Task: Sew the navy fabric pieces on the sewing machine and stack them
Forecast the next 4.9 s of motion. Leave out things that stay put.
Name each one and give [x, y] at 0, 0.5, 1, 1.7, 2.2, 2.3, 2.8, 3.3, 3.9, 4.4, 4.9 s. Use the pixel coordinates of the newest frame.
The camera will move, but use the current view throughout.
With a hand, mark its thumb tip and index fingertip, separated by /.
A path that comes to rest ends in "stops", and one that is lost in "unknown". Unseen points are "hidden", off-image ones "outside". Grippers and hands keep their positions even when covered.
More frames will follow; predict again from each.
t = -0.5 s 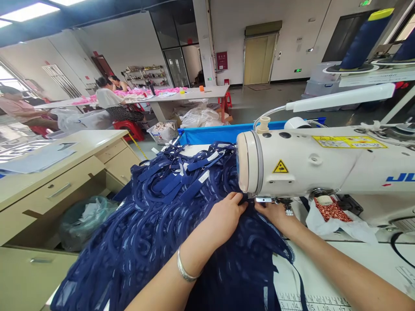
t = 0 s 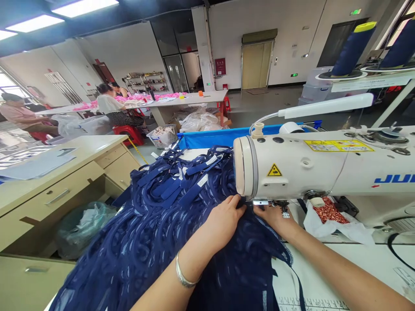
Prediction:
navy fabric piece with straps: [245, 253] [233, 247] [227, 244] [232, 248] [233, 249] [235, 251] [236, 251] [236, 252] [236, 252] [240, 253] [243, 255]
left hand: [237, 213]/[247, 210] [221, 211]/[235, 207] [219, 209]/[228, 203] [248, 219]/[241, 221] [247, 211]/[248, 214] [246, 213]/[248, 213] [243, 213]/[246, 217] [242, 212]/[244, 214] [244, 212]/[246, 213] [243, 214]/[243, 218] [242, 215]/[248, 210]
right hand: [257, 203]/[256, 207] [257, 206]/[255, 206] [303, 177]/[301, 160] [307, 178]/[300, 162] unknown

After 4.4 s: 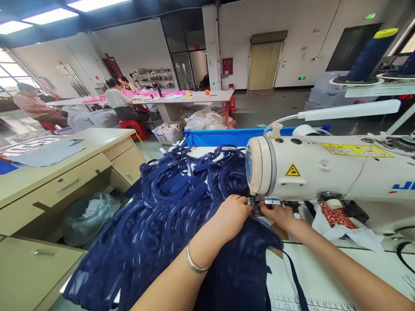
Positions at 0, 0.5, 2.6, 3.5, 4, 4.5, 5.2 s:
navy fabric piece with straps: [245, 251] [249, 252] hidden [256, 253] hidden hidden hidden
navy fabric piece with straps: hidden hidden outside outside [255, 305] [224, 268] [234, 241]
left hand: [251, 213]/[250, 216] [250, 213]/[255, 209] unknown

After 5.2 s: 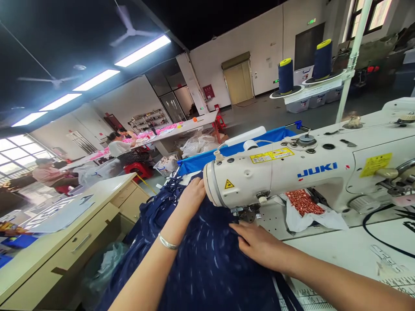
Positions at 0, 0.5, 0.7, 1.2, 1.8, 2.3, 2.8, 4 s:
navy fabric piece with straps: [217, 255] [225, 256] [229, 256] [234, 264] [233, 267] [236, 271] [236, 265] [236, 265]
right hand: [240, 239]/[228, 223] [246, 237]/[233, 231] [247, 237]/[236, 233] [244, 235]/[234, 229] [249, 234]/[240, 226] [248, 238]/[238, 227] [247, 216]/[244, 210] unknown

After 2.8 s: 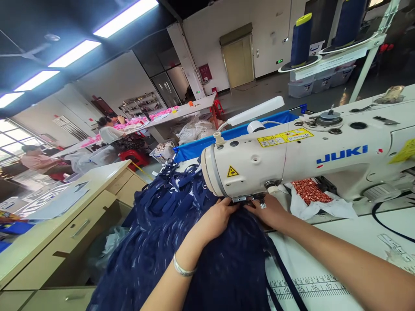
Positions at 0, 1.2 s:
left hand: [228, 211]/[245, 204] [232, 214]/[245, 214]

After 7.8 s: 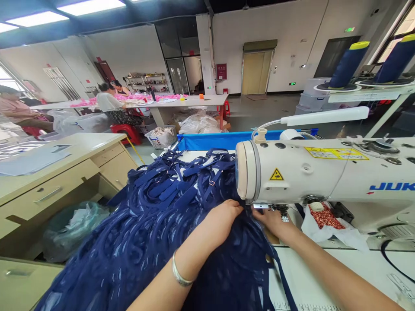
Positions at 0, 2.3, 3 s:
navy fabric piece with straps: [240, 255] [215, 253] [216, 257]
left hand: [233, 214]/[247, 213] [214, 213]/[218, 212] [214, 217]/[218, 211]
right hand: [256, 210]/[253, 211] [281, 251]/[282, 242] [239, 218]/[234, 219]

